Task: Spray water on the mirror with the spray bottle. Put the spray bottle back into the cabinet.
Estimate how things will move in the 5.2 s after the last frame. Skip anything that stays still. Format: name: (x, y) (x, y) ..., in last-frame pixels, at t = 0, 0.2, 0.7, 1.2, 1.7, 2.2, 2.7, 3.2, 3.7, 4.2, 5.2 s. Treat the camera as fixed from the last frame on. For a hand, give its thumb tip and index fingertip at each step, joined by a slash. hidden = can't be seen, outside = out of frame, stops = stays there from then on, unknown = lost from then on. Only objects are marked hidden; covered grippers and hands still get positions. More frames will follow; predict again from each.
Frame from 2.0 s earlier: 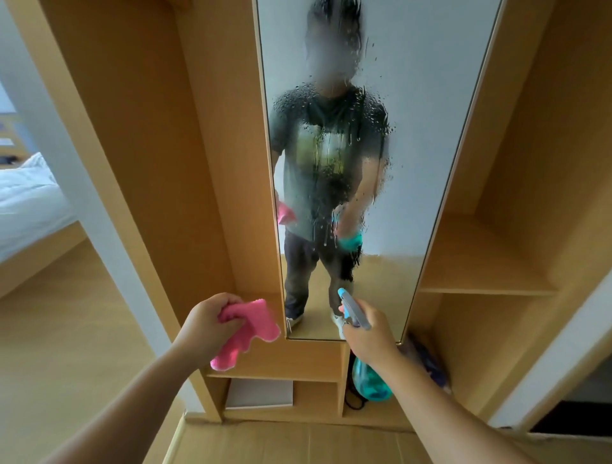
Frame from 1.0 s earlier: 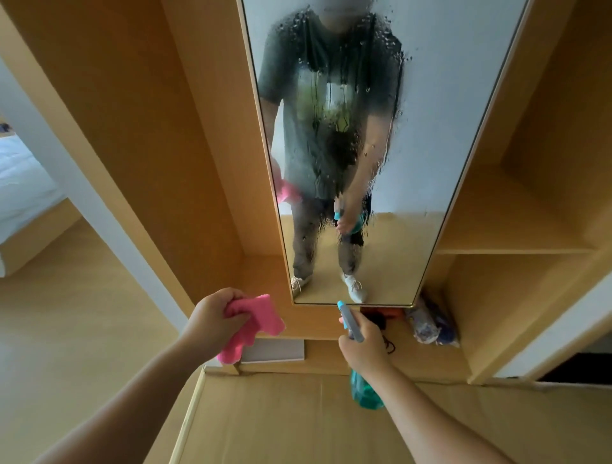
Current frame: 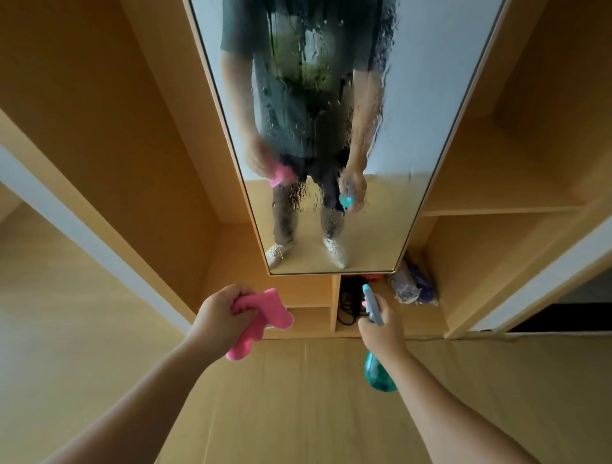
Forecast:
green spray bottle: (378, 370) (390, 371) (415, 363) (486, 290) (476, 249) (491, 205) (602, 159) (588, 148) (529, 144) (500, 154) (504, 150)
pink cloth: (260, 318) (275, 317) (303, 310) (380, 293) (408, 261) (409, 269) (472, 234) (517, 210) (494, 203) (504, 202) (551, 186)
left hand: (252, 311)/(259, 303) (266, 311)/(275, 303) (293, 299)/(304, 291) (398, 267)/(407, 251) (491, 291)/(464, 220) (516, 246)/(480, 178) outside/(582, 149) (547, 189)/(528, 158) (490, 188)/(490, 175) (499, 191)/(497, 178) (546, 168)/(544, 154)
right hand: (365, 321)/(360, 295) (378, 321)/(375, 295) (403, 315)/(401, 296) (466, 230)/(462, 186) (480, 180)/(472, 139) (494, 189)/(511, 158) (591, 162)/(608, 142) (583, 144)/(586, 136) (521, 143)/(524, 136) (495, 158)/(495, 150) (548, 176)/(557, 169)

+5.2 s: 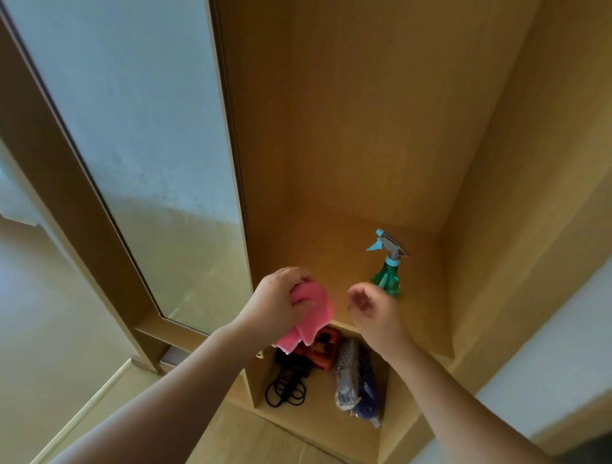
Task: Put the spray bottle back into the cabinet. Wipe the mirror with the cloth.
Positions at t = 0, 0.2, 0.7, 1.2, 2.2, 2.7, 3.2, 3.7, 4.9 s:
pink cloth: (309, 315) (274, 310) outside outside outside outside outside outside outside
left hand: (308, 295)/(316, 282) (271, 294)/(281, 273) outside/(5, 238) outside outside outside outside outside outside
right hand: (344, 306)/(343, 301) (295, 293)/(291, 279) outside (23, 155)/(49, 155) outside outside outside outside outside

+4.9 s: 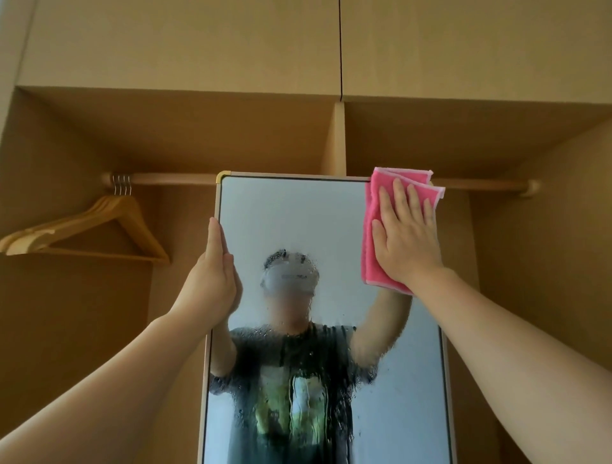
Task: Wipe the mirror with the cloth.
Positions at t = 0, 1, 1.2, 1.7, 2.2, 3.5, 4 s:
pink cloth: (398, 230) (402, 255) (402, 273) (404, 326) (394, 299) (364, 266) (348, 345)
left hand: (228, 253)/(217, 212) (230, 256)/(214, 224) (230, 257)/(216, 225) (230, 256)/(214, 224) (229, 257)/(213, 225) (224, 259)/(212, 235) (212, 299)/(221, 319)
right hand: (377, 216)/(384, 187) (378, 244)/(384, 215) (379, 263)/(384, 233) (380, 318)/(384, 283) (371, 292)/(372, 259) (337, 262)/(340, 229) (317, 348)/(318, 304)

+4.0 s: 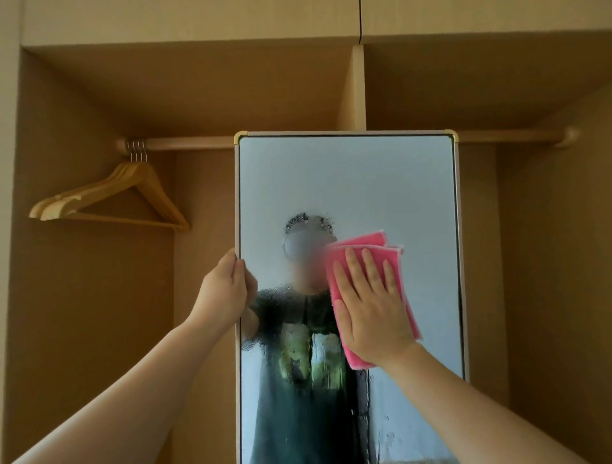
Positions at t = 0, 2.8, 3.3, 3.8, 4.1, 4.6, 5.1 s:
pink cloth: (369, 298) (311, 306) (295, 238) (281, 177) (277, 187) (277, 278) (280, 323)
left hand: (236, 257)/(246, 276) (235, 296)/(231, 243) (237, 288)/(233, 247) (232, 297)/(232, 243) (231, 290)/(232, 241) (226, 307)/(240, 244) (236, 316)/(237, 257)
right hand: (339, 301)/(338, 260) (278, 308)/(278, 264) (265, 235)/(261, 198) (245, 170)/(246, 138) (242, 187)/(244, 152) (237, 280)/(241, 237) (244, 326)/(250, 278)

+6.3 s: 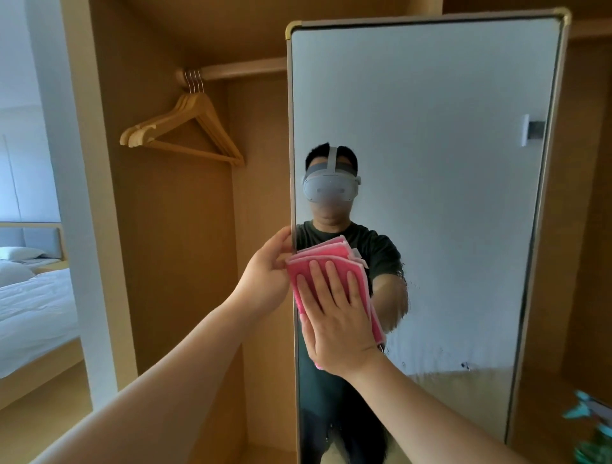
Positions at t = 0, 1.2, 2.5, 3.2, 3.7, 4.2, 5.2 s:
pink cloth: (332, 298) (333, 315) (407, 305) (423, 328) (483, 251) (491, 271) (485, 343)
left hand: (300, 266)/(304, 233) (291, 324)/(301, 268) (300, 328)/(309, 268) (291, 337)/(291, 277) (288, 339)/(290, 281) (288, 337)/(291, 283) (302, 358)/(312, 321)
right hand: (301, 308)/(302, 266) (305, 324)/(307, 285) (380, 310)/(389, 271) (400, 333)/(403, 293) (450, 252)/(460, 211) (459, 269)/(474, 230) (456, 346)/(470, 307)

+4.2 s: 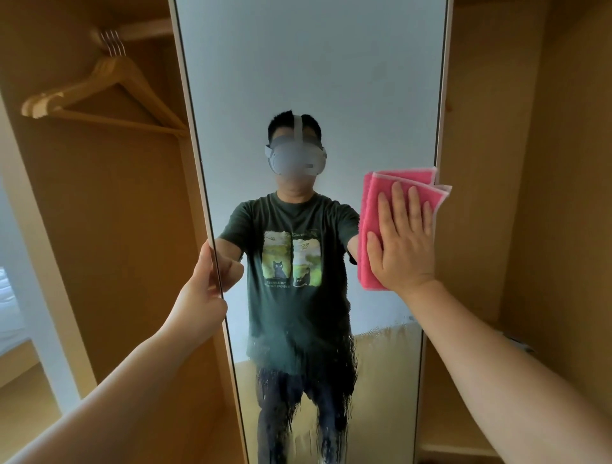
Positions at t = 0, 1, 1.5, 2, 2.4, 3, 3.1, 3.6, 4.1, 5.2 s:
pink cloth: (399, 227) (398, 293) (397, 296) (399, 298) (397, 301) (396, 305) (396, 307) (396, 343) (391, 380) (351, 318)
left hand: (216, 301)/(217, 251) (230, 320)/(237, 285) (230, 361)/(242, 312) (230, 363)/(245, 326) (228, 368)/(240, 351) (229, 388)/(231, 361) (230, 387)/(230, 360) (228, 381)/(225, 357) stops
right hand: (371, 227)/(385, 189) (374, 298)/(387, 262) (372, 303)/(386, 267) (373, 301)/(387, 267) (370, 297)/(383, 264) (370, 307)/(383, 271) (371, 309)/(382, 273) (374, 347)/(382, 309) (369, 383)/(376, 348) (330, 320)/(326, 289)

